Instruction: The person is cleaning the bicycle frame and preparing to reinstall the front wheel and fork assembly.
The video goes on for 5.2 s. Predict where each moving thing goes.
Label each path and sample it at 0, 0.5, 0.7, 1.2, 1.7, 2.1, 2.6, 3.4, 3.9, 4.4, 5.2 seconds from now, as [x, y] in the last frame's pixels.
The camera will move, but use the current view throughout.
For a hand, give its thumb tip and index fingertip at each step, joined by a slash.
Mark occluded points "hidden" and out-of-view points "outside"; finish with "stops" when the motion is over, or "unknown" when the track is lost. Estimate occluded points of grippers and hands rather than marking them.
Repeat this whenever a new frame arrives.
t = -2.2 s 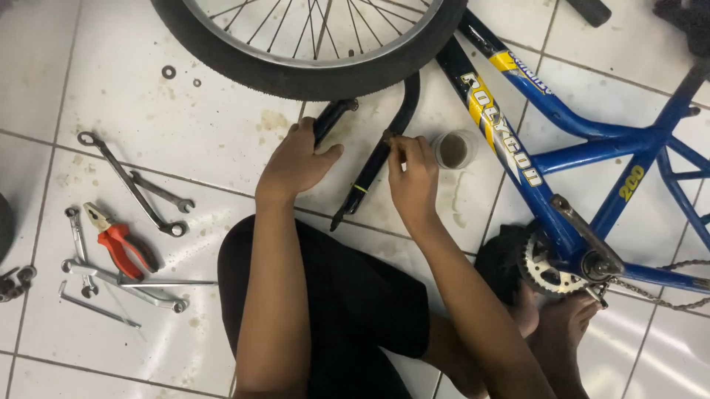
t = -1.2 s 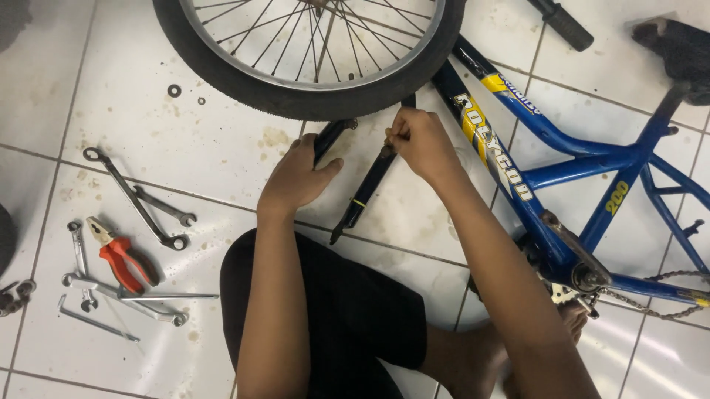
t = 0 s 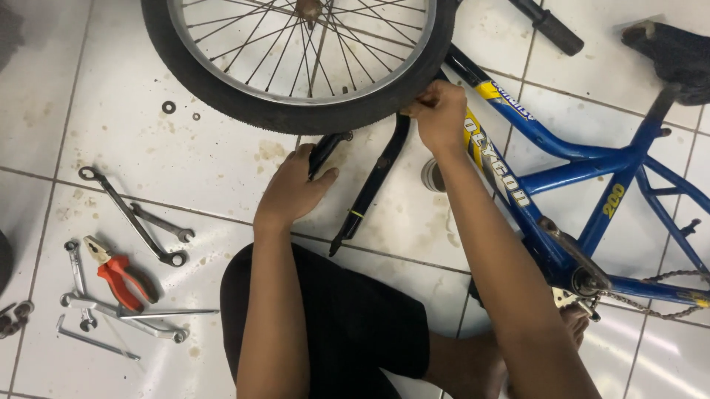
loose bicycle wheel with black tire and rusty hub: [303, 31] [303, 31] [303, 31] [303, 31] [303, 31] [257, 6] [266, 22] [287, 60] stops
small yellow-brown sponge: [408, 110] [414, 105] [403, 116] [404, 116] [430, 95] [399, 127] [395, 145] [306, 158] [315, 152] [324, 145] [316, 146]
left hand: [337, 170]/[318, 150] [334, 167]/[317, 147] [339, 169]/[319, 150] [338, 168]/[320, 150] [338, 145]/[293, 122] [265, 101]/[259, 104] [246, 103]/[241, 105] [287, 182]/[291, 205] [286, 193]/[290, 208] [291, 189]/[291, 205] [291, 189]/[290, 209]
right hand: [401, 104]/[408, 102] [411, 102]/[415, 99] [405, 113]/[413, 107] [403, 113]/[408, 109] [441, 88]/[452, 67] [402, 119]/[386, 80] [403, 141]/[403, 130] [311, 162]/[304, 160] [321, 140]/[312, 137] [328, 147]/[322, 144] [322, 152]/[310, 146]

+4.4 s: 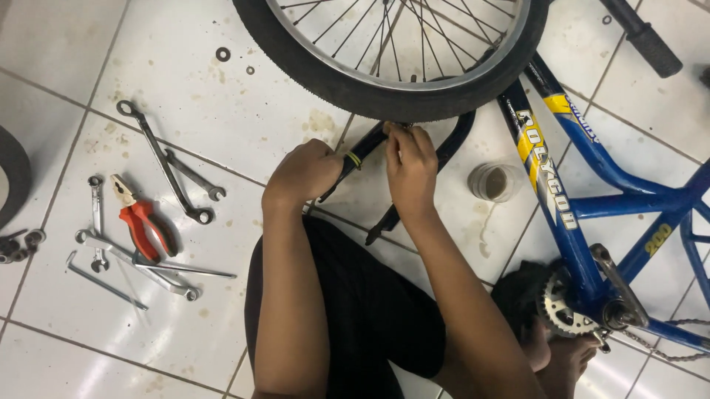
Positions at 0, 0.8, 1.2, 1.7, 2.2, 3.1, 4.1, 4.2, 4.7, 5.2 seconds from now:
small yellow-brown sponge: [389, 129] [381, 128] [370, 137] [358, 149] [344, 161] [335, 154] hidden hidden [342, 146] [380, 131]
left hand: [338, 167]/[333, 184] [341, 168]/[333, 187] [340, 165]/[333, 186] [337, 169]/[335, 182] [332, 157]/[333, 177] [321, 95]/[302, 115] [341, 100]/[318, 121] [337, 101]/[314, 120] [337, 100]/[312, 119] [366, 100]/[349, 124]
right hand: [393, 131]/[388, 126] [385, 135]/[375, 127] [377, 145]/[365, 135] [390, 133]/[376, 117] [346, 171]/[340, 164] [341, 156]/[332, 157] [344, 166]/[338, 168] [328, 176]/[325, 181] [346, 153]/[341, 152] [382, 137]/[379, 137]

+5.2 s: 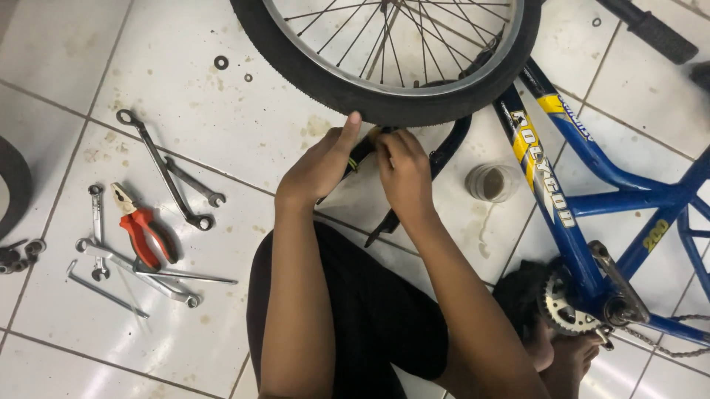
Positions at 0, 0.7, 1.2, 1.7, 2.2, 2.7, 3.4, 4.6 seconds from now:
loose bicycle wheel with black tire and rusty hub: [387, 31] [396, 14] outside outside outside outside outside [661, 50]
small yellow-brown sponge: [377, 135] [368, 153] [450, 159] hidden hidden hidden hidden hidden
left hand: [363, 105]/[346, 129] [373, 108]/[350, 130] [348, 80]/[289, 93] [363, 89]/[341, 54] [333, 116]/[326, 80] [325, 129]/[312, 96] [426, 124]/[423, 74] [568, 75]/[540, 68]
right hand: [379, 142]/[376, 142] [370, 155]/[370, 153] [460, 157]/[467, 139] [522, 81]/[504, 87] [492, 57]/[501, 79] [504, 59]/[521, 72] [644, 120]/[641, 135] [670, 188]/outside

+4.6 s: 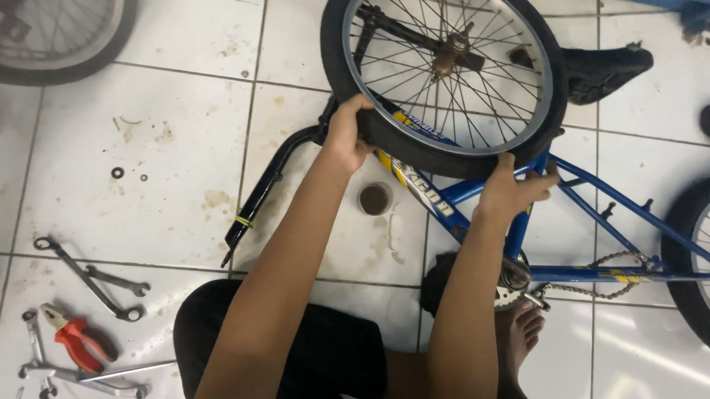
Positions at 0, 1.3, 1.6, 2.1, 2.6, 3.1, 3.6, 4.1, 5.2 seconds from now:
left hand: [378, 103]/[369, 99] [252, 175]/[261, 173] [252, 179]/[263, 176] [254, 183]/[261, 181] [251, 172]/[254, 169] [254, 174]/[260, 165] [262, 173]/[263, 167] [263, 173]/[263, 165] [245, 171]/[255, 152]
right hand: [504, 161]/[546, 161] [267, 148]/[264, 145] [280, 139]/[277, 136] [284, 142]/[276, 139] [317, 128]/[312, 126] [317, 134]/[307, 125] [314, 133]/[305, 127] [279, 146]/[273, 141] [282, 139]/[278, 135]

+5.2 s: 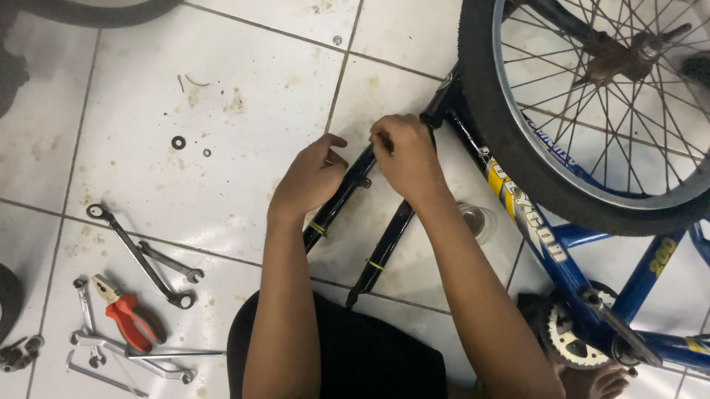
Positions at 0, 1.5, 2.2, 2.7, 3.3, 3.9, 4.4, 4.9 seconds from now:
small yellow-brown sponge: hidden hidden hidden hidden hidden [462, 213] [468, 227] [468, 227]
left hand: [336, 177]/[343, 148] [338, 170]/[343, 140] [331, 170]/[337, 138] [316, 143]/[318, 119] [298, 138]/[305, 120] [423, 207]/[443, 191] [448, 229]/[466, 217] [512, 316]/[530, 302]
right hand: [378, 137]/[374, 131] [369, 146]/[364, 144] [390, 127]/[387, 125] [366, 149]/[359, 147] [334, 202]/[326, 196] [470, 220]/[475, 214] [491, 251]/[495, 231] [519, 308]/[520, 292]

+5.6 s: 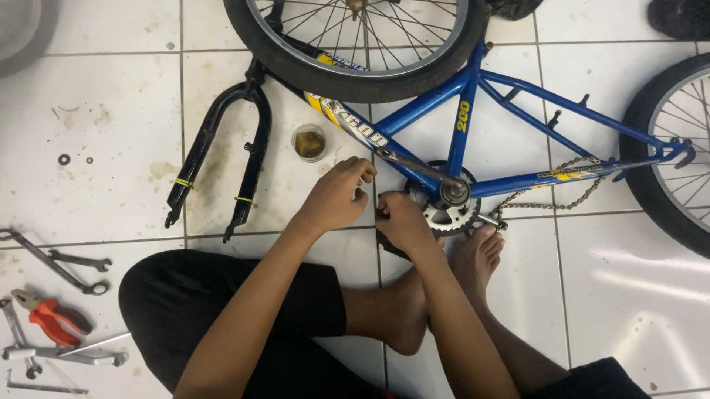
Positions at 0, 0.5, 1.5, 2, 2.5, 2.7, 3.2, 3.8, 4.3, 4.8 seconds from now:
black cleaning rag: [390, 235] [323, 205] [170, 156] [176, 143] [174, 144] [157, 167] [168, 158] [163, 196] stops
left hand: [359, 194]/[373, 176] [330, 211]/[336, 181] [179, 216]/[176, 205] [177, 216]/[177, 198] [176, 217]/[172, 192] [178, 216]/[175, 187] [171, 215]/[169, 181] [176, 227]/[165, 182] [169, 225]/[153, 172] [170, 225]/[162, 173]
right hand: [377, 220]/[380, 209] [333, 200]/[332, 184] [170, 163]/[167, 146] [175, 144]/[176, 132] [175, 145]/[176, 130] [162, 174]/[157, 153] [174, 166]/[171, 149] [161, 203]/[151, 198] [171, 208]/[165, 199] [166, 211]/[161, 204]

